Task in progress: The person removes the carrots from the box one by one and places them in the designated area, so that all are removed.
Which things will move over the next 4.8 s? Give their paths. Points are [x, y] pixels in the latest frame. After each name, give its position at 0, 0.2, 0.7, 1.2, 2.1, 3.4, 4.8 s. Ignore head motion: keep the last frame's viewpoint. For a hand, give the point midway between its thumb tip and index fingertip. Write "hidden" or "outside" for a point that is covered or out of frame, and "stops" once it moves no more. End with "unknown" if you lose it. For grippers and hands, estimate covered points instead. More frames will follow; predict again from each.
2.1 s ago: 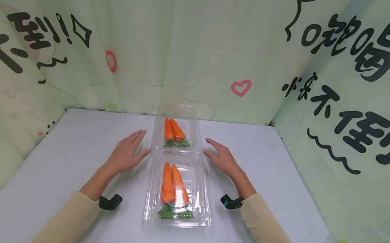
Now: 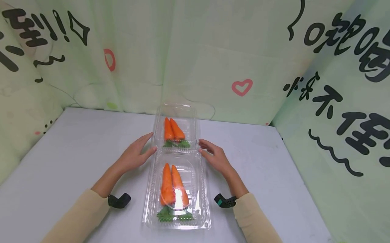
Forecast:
clear plastic clamshell box lid: [176, 126] [176, 126] [177, 126] [176, 125] [177, 123] [176, 122] [167, 113]

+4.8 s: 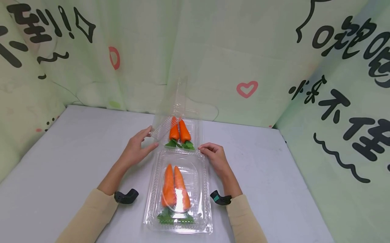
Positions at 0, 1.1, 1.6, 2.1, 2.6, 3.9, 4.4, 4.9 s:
clear plastic clamshell box lid: [171, 113] [168, 113] [160, 110] [156, 110] [154, 110] [149, 110] [147, 110] [143, 111]
left hand: [162, 135] [163, 135] [161, 133] [160, 132] [159, 130] [151, 124] [147, 122] [140, 118]
right hand: [206, 148] [206, 147] [207, 142] [209, 142] [209, 142] [213, 134] [209, 131] [205, 129]

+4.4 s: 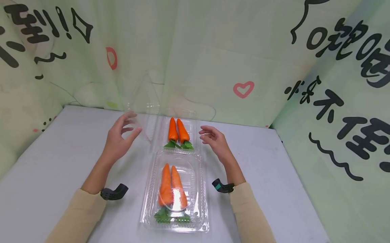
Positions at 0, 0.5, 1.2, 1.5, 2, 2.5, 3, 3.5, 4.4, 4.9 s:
clear plastic clamshell box lid: [144, 110] [140, 111] [135, 115] [133, 117] [130, 122] [130, 125] [129, 129] [128, 132] [131, 133] [132, 133]
left hand: [144, 121] [137, 118] [124, 115] [120, 118] [115, 124] [114, 128] [112, 133] [111, 135] [114, 141] [120, 139]
right hand: [206, 130] [202, 129] [198, 128] [195, 127] [192, 127] [190, 128] [187, 129] [185, 130] [183, 133] [183, 134]

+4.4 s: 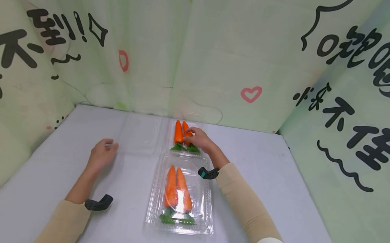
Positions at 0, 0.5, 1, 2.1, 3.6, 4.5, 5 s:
orange carrot with green leaves: [188, 134] [187, 134] [187, 134] [188, 132] [193, 129] [196, 129] [199, 129]
left hand: [122, 141] [129, 139] [138, 137] [153, 138] [166, 144] stops
right hand: [190, 135] [189, 136] [189, 137] [192, 133] [200, 130] [203, 130] [206, 130]

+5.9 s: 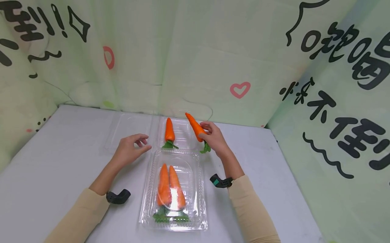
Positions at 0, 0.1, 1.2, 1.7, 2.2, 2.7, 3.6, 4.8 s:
orange carrot with green leaves: [197, 128] [198, 128] [204, 130] [204, 131] [206, 132] [206, 133] [208, 133] [207, 136]
right hand: [205, 129] [206, 129] [211, 131] [213, 132] [213, 133] [214, 133] [216, 135] [215, 137]

